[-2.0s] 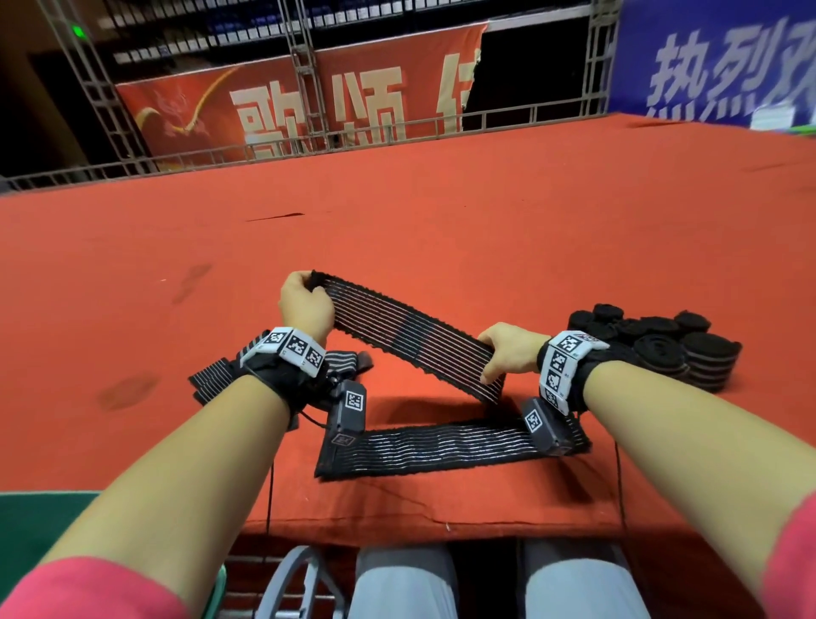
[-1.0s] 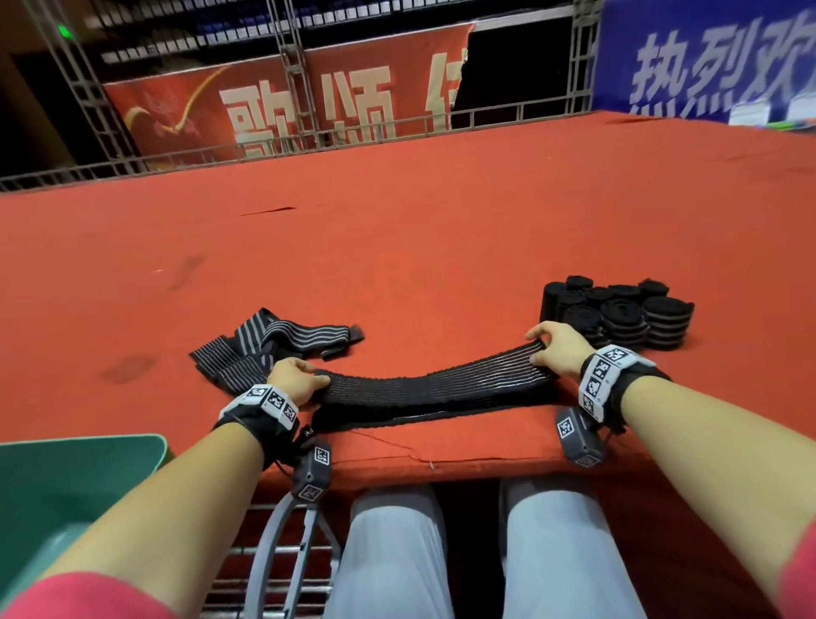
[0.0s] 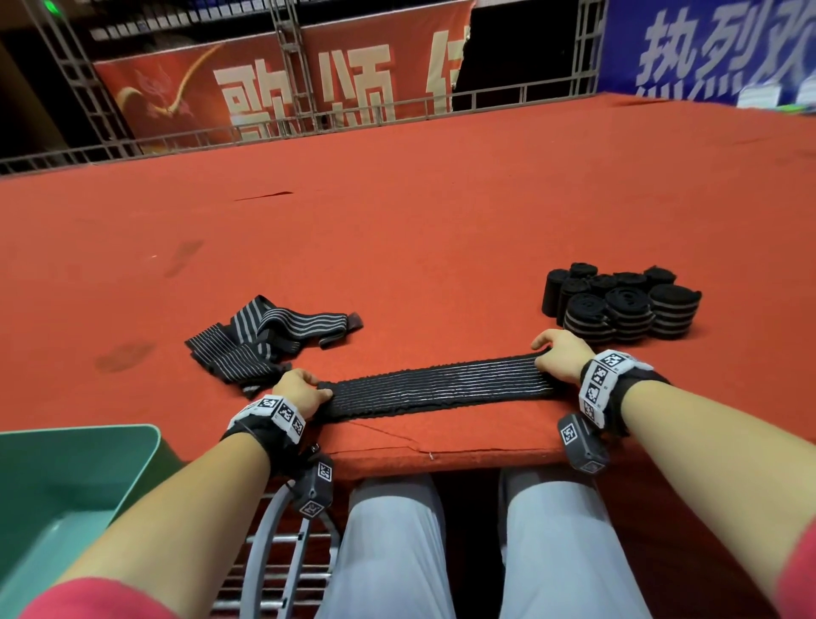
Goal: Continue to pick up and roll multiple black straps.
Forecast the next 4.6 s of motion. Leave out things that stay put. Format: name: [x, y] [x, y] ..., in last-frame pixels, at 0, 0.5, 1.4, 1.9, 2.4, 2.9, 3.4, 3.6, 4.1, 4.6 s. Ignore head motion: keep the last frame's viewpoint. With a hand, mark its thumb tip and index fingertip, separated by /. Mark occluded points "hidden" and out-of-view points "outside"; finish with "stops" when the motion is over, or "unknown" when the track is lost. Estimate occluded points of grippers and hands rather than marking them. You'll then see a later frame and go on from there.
black strap with thin white stripes: [433, 387] [432, 388] [433, 388] [431, 387] [432, 387] [431, 387] [417, 391] [419, 390] [427, 394] [442, 373]
left hand: [330, 394]/[317, 388] [329, 397]/[319, 394] [320, 397]/[317, 385] [314, 392]/[311, 384] [317, 394]/[314, 387] [321, 391]/[325, 379] [383, 406]/[382, 390] [378, 401]/[380, 390] [366, 392]/[377, 380] [382, 333]/[392, 334]
right hand: [541, 363]/[533, 351] [545, 363]/[535, 351] [544, 363]/[532, 354] [543, 364]/[531, 353] [544, 366]/[536, 353] [537, 361]/[530, 344] [457, 409]/[442, 392] [462, 388]/[455, 382] [479, 396]/[483, 368] [485, 374]/[475, 366]

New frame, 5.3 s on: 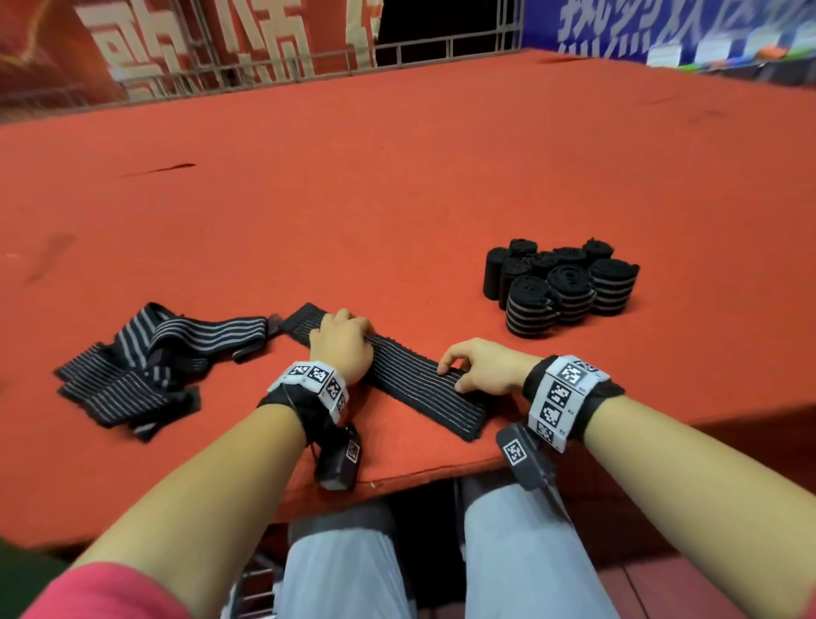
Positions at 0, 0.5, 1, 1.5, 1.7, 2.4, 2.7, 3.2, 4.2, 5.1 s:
black strap with thin white stripes: [396, 371] [380, 380] [369, 392] [361, 398] [363, 398] [364, 395] [362, 395] [362, 396] [357, 400] [356, 391]
left hand: [363, 341]/[372, 334] [412, 420]/[414, 425] [386, 451]/[392, 447] [390, 454]/[387, 456] [392, 464]/[394, 461] [400, 472]/[395, 457] [401, 480]/[396, 454] [400, 479]/[397, 458] [398, 487]/[394, 464] [374, 449]/[380, 447]
right hand: [456, 387]/[442, 375] [453, 417]/[442, 414] [419, 458]/[411, 434] [416, 455]/[413, 454] [418, 449]/[412, 447] [414, 444]/[413, 448] [413, 441]/[414, 448] [418, 468]/[407, 456] [411, 454]/[410, 457] [404, 437]/[404, 438]

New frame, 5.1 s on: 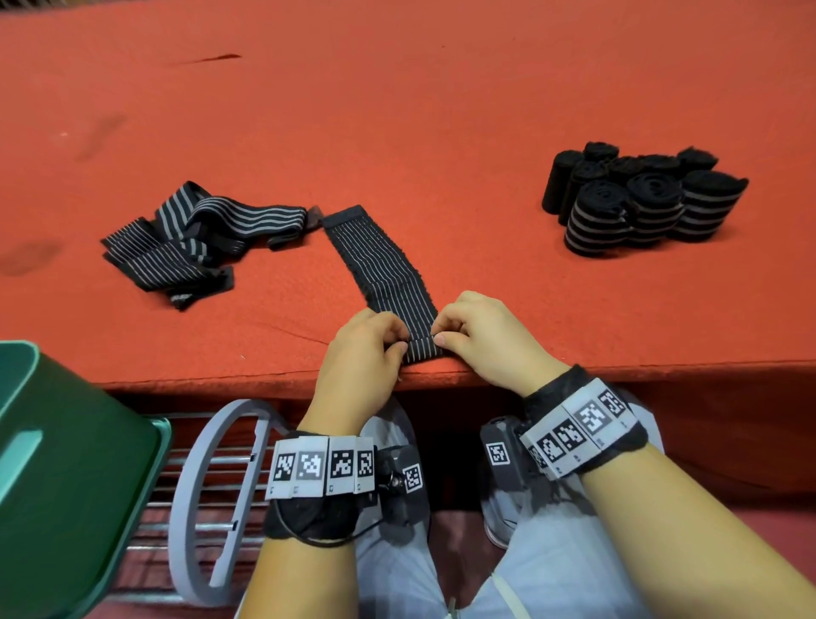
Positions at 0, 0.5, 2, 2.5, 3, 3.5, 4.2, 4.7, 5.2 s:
black strap with thin white stripes: [389, 281] [390, 282] [383, 296] [382, 293] [392, 306] stops
left hand: [401, 343]/[408, 341] [411, 354]/[412, 333] [398, 352]/[405, 349] [399, 353]/[401, 332] [398, 364]/[404, 357] [405, 375]/[406, 344] [401, 356]/[397, 343] [411, 358]/[401, 336] [401, 360]/[396, 338]
right hand: [434, 336]/[434, 337] [434, 353]/[428, 332] [426, 359]/[421, 342] [420, 344]/[416, 331] [426, 352]/[425, 350] [422, 342]/[423, 338] [422, 357]/[421, 342] [422, 353]/[422, 341] [419, 343]/[414, 334]

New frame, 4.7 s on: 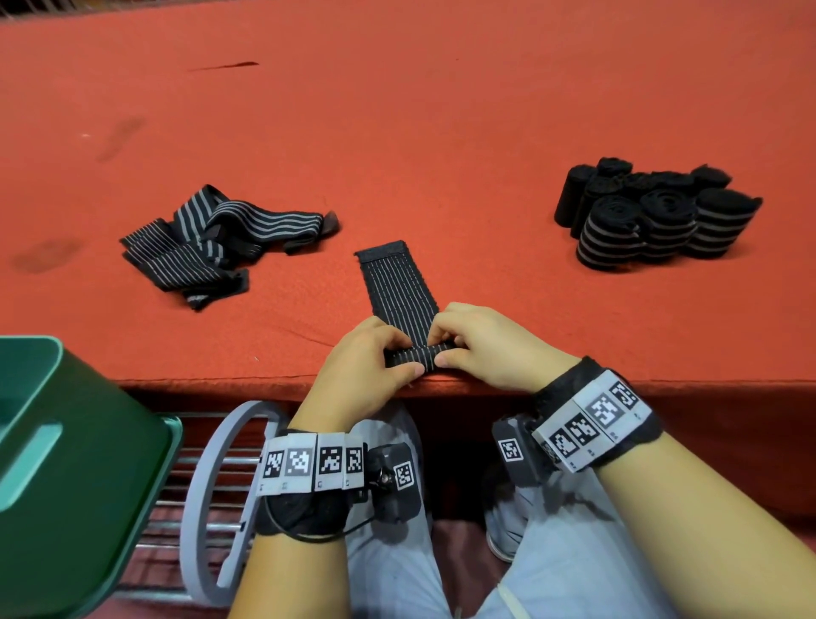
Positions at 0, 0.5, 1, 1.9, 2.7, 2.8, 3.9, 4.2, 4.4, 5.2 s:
black strap with thin white stripes: [404, 313] [406, 312] [413, 323] [408, 321] [418, 333] [419, 332] [424, 344] [422, 346] [423, 346] [420, 337]
left hand: [422, 365]/[412, 343] [413, 367]/[408, 344] [411, 359]/[407, 355] [411, 358]/[407, 331] [412, 352]/[413, 341] [412, 347]/[413, 334] [417, 355]/[417, 353] [422, 380]/[419, 349] [423, 373]/[418, 346] [414, 368]/[415, 326]
right hand: [434, 361]/[433, 348] [431, 350]/[425, 341] [431, 347]/[430, 347] [431, 347]/[425, 329] [439, 371]/[437, 343] [439, 366]/[438, 341] [445, 366]/[443, 350] [440, 358]/[427, 346] [442, 354]/[426, 336] [434, 358]/[425, 325]

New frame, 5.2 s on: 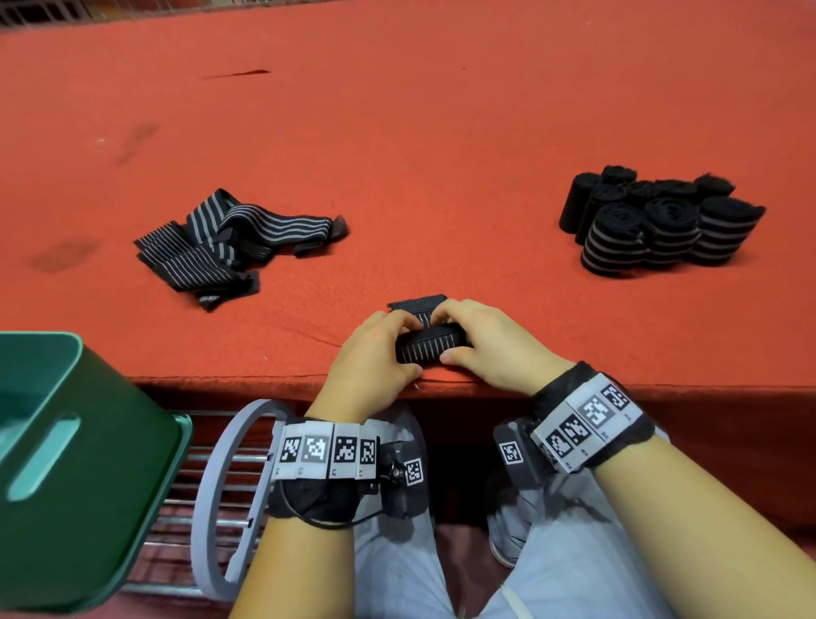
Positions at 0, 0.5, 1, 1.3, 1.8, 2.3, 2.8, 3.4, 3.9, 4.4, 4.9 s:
black strap with thin white stripes: [427, 338] [434, 349] [431, 345] [431, 337] [430, 326] [430, 319] [437, 324] [500, 234] [622, 124] [660, 137] [647, 167]
left hand: [420, 369]/[422, 328] [424, 359]/[428, 337] [419, 346]/[424, 334] [420, 333]/[420, 318] [416, 323]/[421, 307] [411, 305]/[416, 310] [423, 325]/[414, 315] [497, 267]/[485, 230] [611, 145]/[594, 120] [611, 165]/[605, 151] [594, 183]/[612, 173]
right hand: [440, 359]/[431, 327] [442, 355]/[438, 343] [441, 348]/[439, 327] [440, 337]/[435, 323] [440, 327]/[434, 310] [438, 308]/[433, 307] [444, 326]/[443, 307] [504, 227]/[506, 191] [626, 121]/[635, 102] [674, 130]/[665, 117] [646, 182]/[634, 168]

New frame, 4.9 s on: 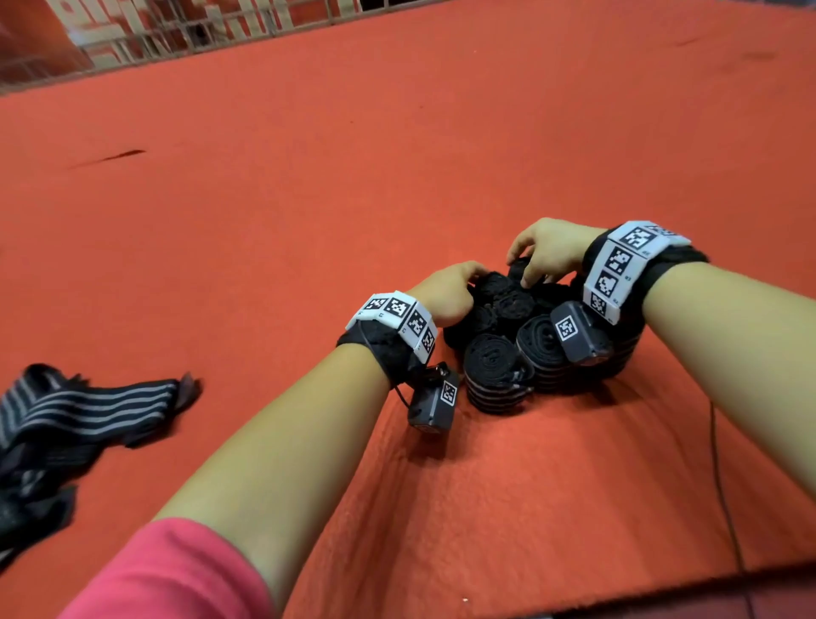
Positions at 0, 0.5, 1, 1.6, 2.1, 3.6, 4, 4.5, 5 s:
black strap with wide gray stripes: [79, 410] [79, 410] [79, 410] [79, 410] [110, 422] [163, 391] [159, 404] [134, 391] [151, 367]
left hand: [466, 301]/[487, 279] [449, 296]/[468, 272] [289, 340]/[306, 305] [48, 432]/[75, 394] [72, 433]/[93, 394] [161, 407]/[157, 378] [162, 432]/[157, 394] [136, 406]/[120, 385] [129, 418]/[119, 418]
right hand: [524, 288]/[510, 269] [512, 274]/[504, 240] [329, 298]/[323, 260] [140, 420]/[135, 381] [147, 423]/[146, 390] [151, 405]/[156, 358] [159, 402]/[176, 384] [162, 370]/[170, 364] [185, 342]/[185, 343]

